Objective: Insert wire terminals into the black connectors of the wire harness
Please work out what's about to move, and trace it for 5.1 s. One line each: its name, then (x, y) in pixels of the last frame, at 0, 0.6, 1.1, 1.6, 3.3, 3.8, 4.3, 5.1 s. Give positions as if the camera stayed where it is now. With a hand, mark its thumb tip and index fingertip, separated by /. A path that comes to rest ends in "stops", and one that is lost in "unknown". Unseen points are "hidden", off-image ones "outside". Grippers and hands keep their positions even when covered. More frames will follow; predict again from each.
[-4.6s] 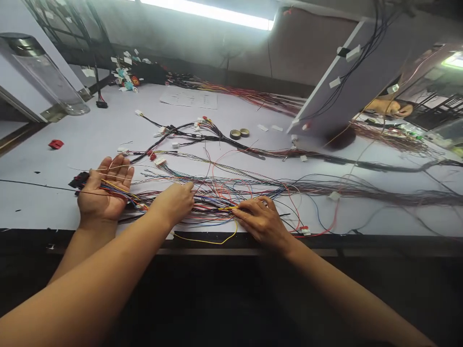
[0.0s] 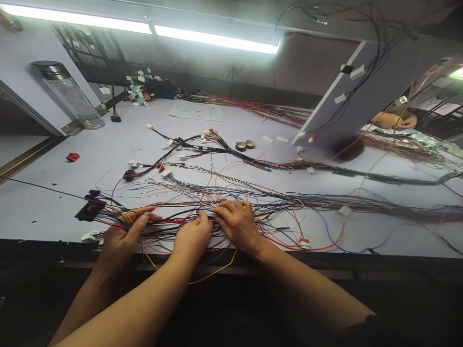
multicolored wire harness with black connectors: (203, 207) (206, 207) (207, 212) (210, 205) (202, 217) (207, 218) (214, 216) (215, 213)
left hand: (146, 217)/(158, 211) (161, 221)/(165, 213) (184, 231)/(178, 241) unknown
right hand: (216, 216)/(212, 210) (216, 216)/(213, 210) (217, 216)/(213, 210) (213, 215)/(211, 205) (210, 222)/(205, 212) (213, 222)/(206, 215) (232, 222)/(226, 220) (231, 222)/(225, 220)

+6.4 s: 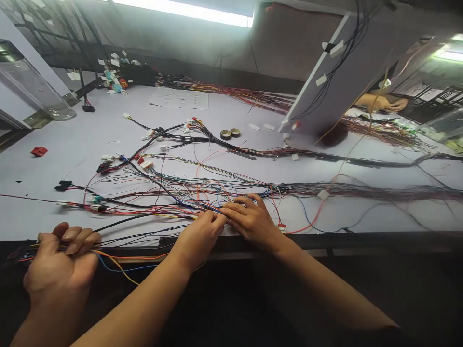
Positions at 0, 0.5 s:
left hand: (211, 230)/(216, 225) (221, 230)/(220, 232)

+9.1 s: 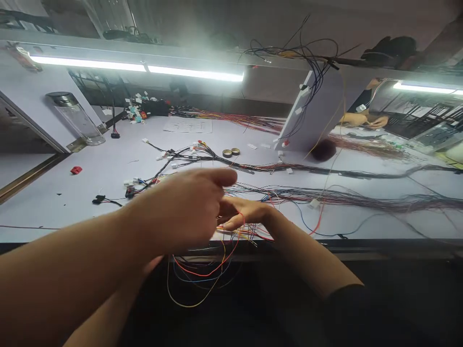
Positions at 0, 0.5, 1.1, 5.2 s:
multicolored wire harness with black connectors: (242, 229) (206, 219) (198, 224) (226, 214)
left hand: (170, 210)/(173, 198) (175, 218)/(186, 215) (85, 237)/(98, 224) unknown
right hand: (231, 232)/(201, 202) (193, 215)/(185, 215) (213, 241)/(205, 236) (263, 229)/(259, 218)

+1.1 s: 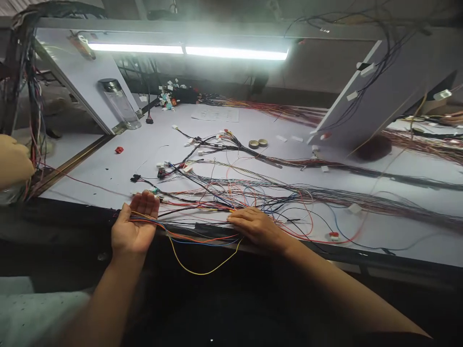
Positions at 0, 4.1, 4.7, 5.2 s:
multicolored wire harness with black connectors: (221, 210) (249, 204) (246, 204) (238, 210)
right hand: (235, 228)/(227, 222) (289, 225)/(286, 214) (286, 224)/(286, 221) (300, 216)/(299, 214)

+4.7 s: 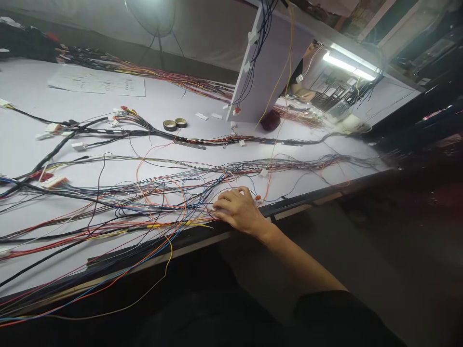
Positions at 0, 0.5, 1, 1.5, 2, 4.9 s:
multicolored wire harness with black connectors: (166, 207) (153, 221) (117, 233) (80, 240) (81, 237) (139, 228)
right hand: (214, 211)/(214, 208) (224, 199)/(223, 197) (151, 247)/(138, 244) (97, 253)/(81, 247) unknown

